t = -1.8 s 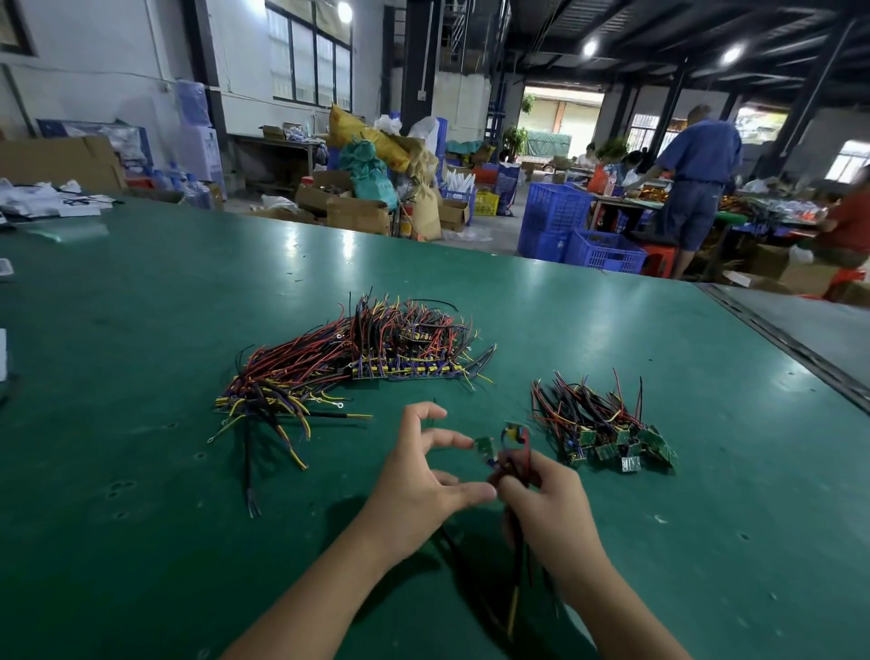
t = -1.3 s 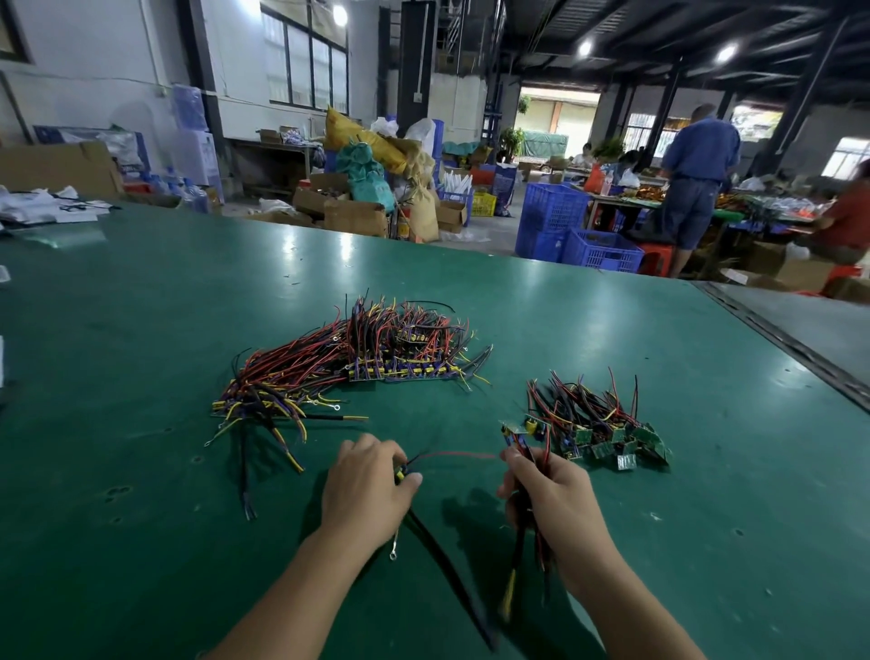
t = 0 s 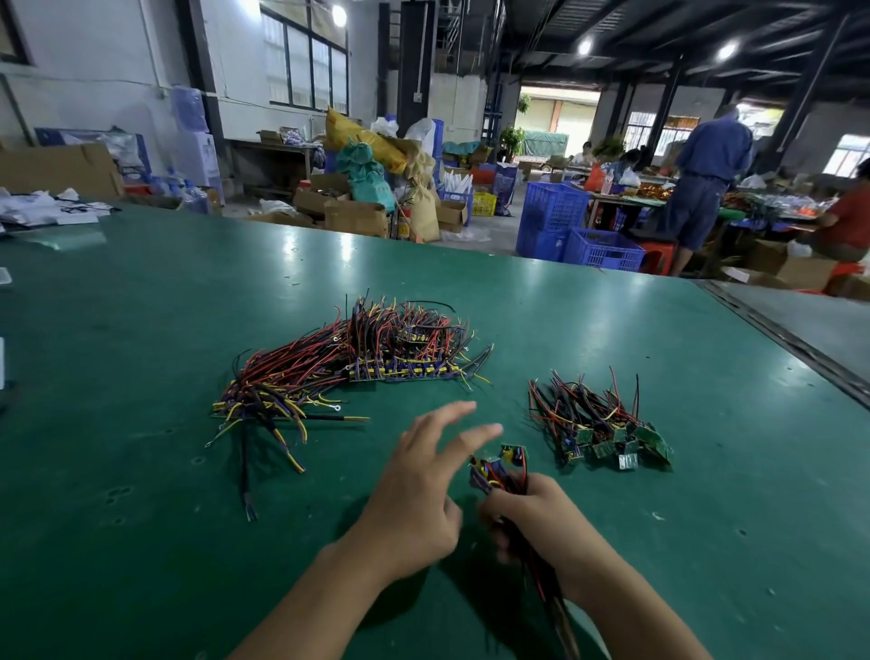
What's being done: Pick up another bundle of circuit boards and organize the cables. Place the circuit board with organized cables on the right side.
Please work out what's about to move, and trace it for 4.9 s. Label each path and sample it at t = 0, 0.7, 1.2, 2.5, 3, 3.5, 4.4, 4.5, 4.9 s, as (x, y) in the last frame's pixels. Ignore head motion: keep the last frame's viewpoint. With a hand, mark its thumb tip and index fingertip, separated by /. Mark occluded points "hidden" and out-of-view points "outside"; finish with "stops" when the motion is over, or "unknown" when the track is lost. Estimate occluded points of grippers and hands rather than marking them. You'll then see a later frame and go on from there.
bunch of small wired circuit boards: (508, 490) (454, 473) (463, 467) hidden hidden hidden hidden hidden hidden
left hand: (445, 503)/(499, 422) (466, 486)/(467, 495) (466, 493)/(480, 500) (469, 464)/(442, 410) (467, 462)/(442, 409) (461, 460)/(440, 412) (396, 336)/(393, 327) (364, 344)/(363, 333) (355, 379)/(385, 334)
right hand: (478, 512)/(488, 506) (488, 479)/(467, 478) (430, 476)/(435, 465) (508, 414)/(542, 385) (482, 433)/(526, 410) (512, 441)/(539, 400) (476, 465)/(471, 456) (472, 455)/(465, 448) (468, 454)/(459, 444)

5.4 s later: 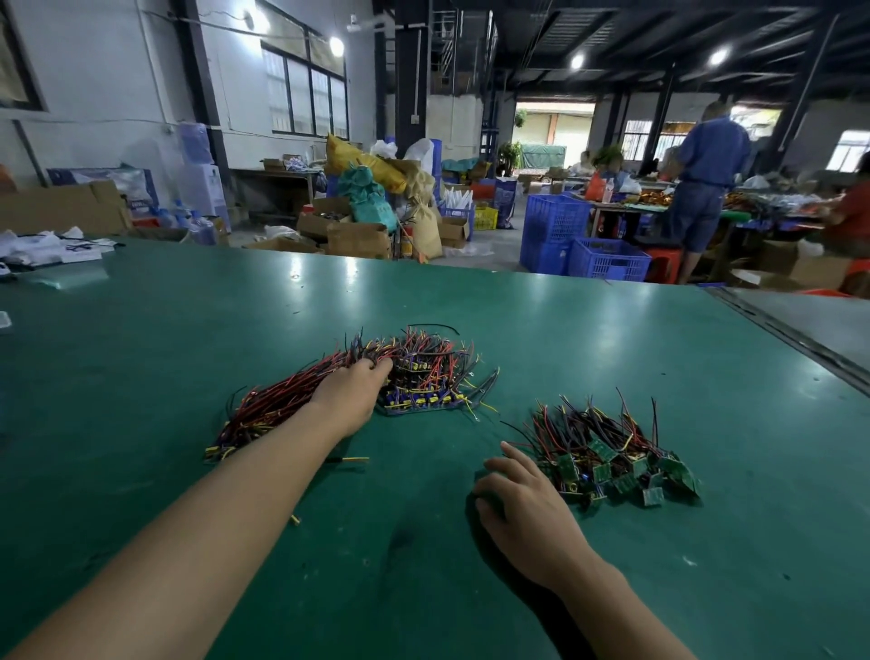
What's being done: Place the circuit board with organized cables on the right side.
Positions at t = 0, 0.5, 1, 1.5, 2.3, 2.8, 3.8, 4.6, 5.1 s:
green circuit board panel with wires: (377, 363) (392, 317) (430, 418) (477, 463) (499, 474) (509, 474) (498, 476) (505, 479) (508, 482)
left hand: (363, 387)/(382, 362) (368, 310)/(359, 298) (416, 440)/(398, 414) (456, 493)/(445, 448) (445, 515)/(453, 469) (473, 498)/(478, 494) (453, 497)/(460, 496) (458, 508)/(468, 508) (473, 523)/(480, 505)
right hand: (475, 495)/(468, 487) (477, 494)/(470, 484) (487, 488)/(480, 481) (514, 455)/(523, 484) (488, 474)/(476, 462) (495, 495)/(499, 477) (488, 488)/(461, 481) (503, 513)/(470, 495) (506, 503)/(474, 496)

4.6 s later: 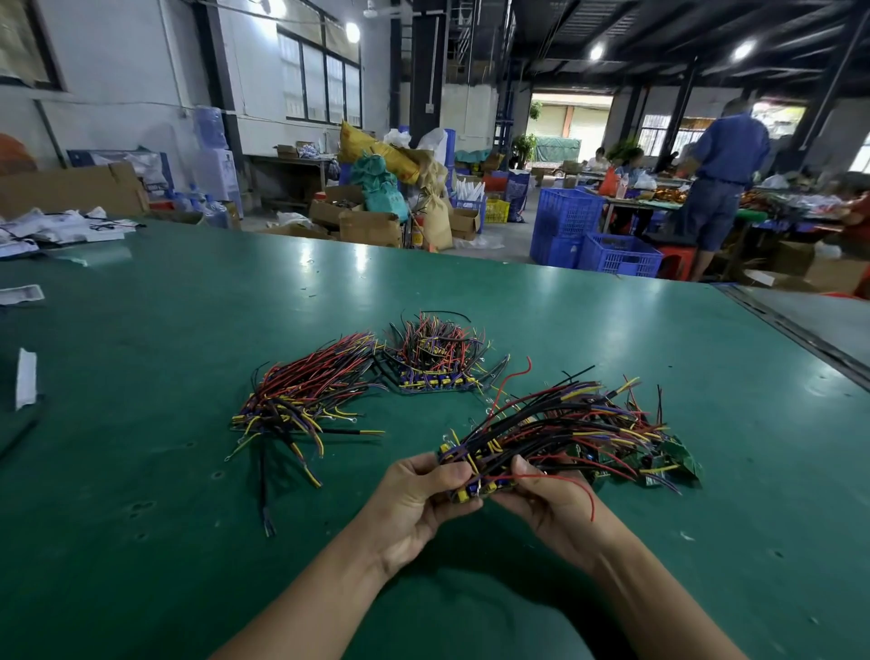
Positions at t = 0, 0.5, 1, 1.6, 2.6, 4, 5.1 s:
green circuit board panel with wires: (517, 446) (520, 449) (512, 444) (440, 438) stops
strip of small wired circuit boards: hidden (476, 458) (423, 410) (426, 409) (456, 449) (497, 453) (498, 444)
left hand: (470, 475)/(479, 477) (486, 484)/(491, 473) (426, 433)/(439, 418) (416, 423)/(454, 421) (447, 447)/(462, 470) (490, 484)/(485, 448) (472, 460)/(468, 433)
right hand: (513, 477)/(481, 465) (516, 469)/(485, 465) (487, 478)/(483, 476) (438, 479)/(420, 468) (462, 470)/(459, 488) (489, 484)/(500, 476) (486, 466)/(493, 464)

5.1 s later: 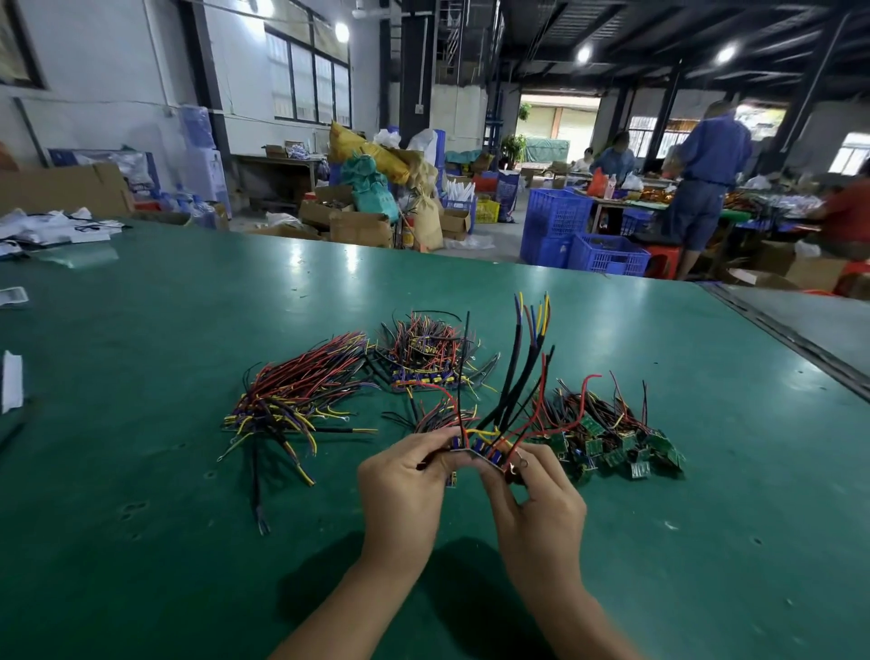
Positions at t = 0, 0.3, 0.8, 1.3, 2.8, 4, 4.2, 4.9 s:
strip of small wired circuit boards: (489, 438) (487, 447) (486, 438) (484, 444) (476, 447) (475, 448) (476, 446) (469, 435)
left hand: (464, 455)/(460, 428) (474, 472)/(466, 451) (467, 447)/(459, 427) (432, 434)/(426, 416) (479, 465)/(481, 436) (478, 466)/(476, 447) (477, 462)/(479, 438) (441, 440)/(440, 416)
right hand: (478, 460)/(485, 459) (479, 471)/(488, 490) (498, 460)/(489, 465) (492, 467)/(479, 442) (483, 469)/(470, 455) (483, 466)/(480, 457) (483, 464)/(476, 453) (502, 457)/(512, 464)

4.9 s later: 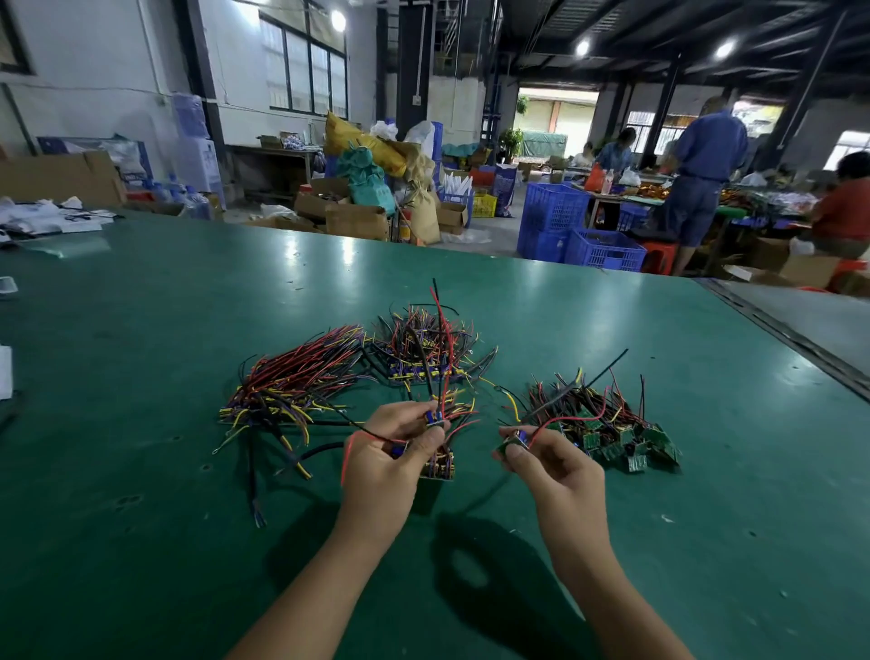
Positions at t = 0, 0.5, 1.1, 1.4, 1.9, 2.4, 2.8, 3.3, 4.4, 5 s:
strip of small wired circuit boards: (469, 429) (482, 447) (490, 467) (501, 474) (501, 482) (501, 473) (503, 472) (490, 464) (435, 450) (442, 448)
left hand: (441, 434)/(440, 409) (469, 460)/(480, 427) (483, 490)/(499, 460) (481, 477)/(482, 457) (497, 510)/(479, 527) (526, 543)/(516, 542) (508, 517)/(493, 457) (478, 453)/(475, 474) (420, 409)/(457, 449) (442, 415)/(465, 427)
right hand: (502, 450)/(512, 457) (505, 449)/(487, 467) (476, 448)/(466, 443) (493, 449)/(479, 452) (481, 472)/(474, 462) (480, 472)/(483, 453) (489, 462)/(491, 446) (483, 457)/(478, 450) (476, 451)/(450, 455) (473, 446)/(429, 450)

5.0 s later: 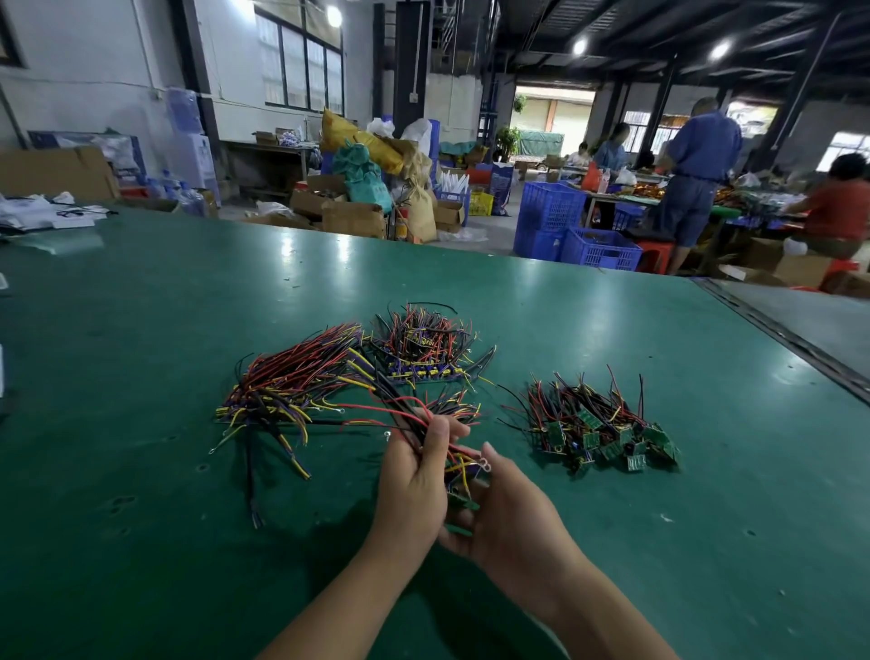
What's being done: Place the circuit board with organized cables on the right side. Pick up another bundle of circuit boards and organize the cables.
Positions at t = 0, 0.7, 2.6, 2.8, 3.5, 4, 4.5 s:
green circuit board panel with wires: (453, 411) (453, 411) (486, 443) (495, 441) (521, 458) (523, 469) (525, 471)
strip of small wired circuit boards: (442, 449) (499, 420) (558, 404) stops
left hand: (443, 416)/(465, 428) (433, 416)/(434, 416) (436, 423)/(435, 425) (441, 422)/(445, 433) (461, 459)/(475, 448) (475, 475)/(469, 464) (478, 480)/(479, 473)
right hand: (473, 447)/(429, 450) (515, 428)/(495, 415) (500, 456)/(484, 442) (502, 464)/(497, 453) unknown

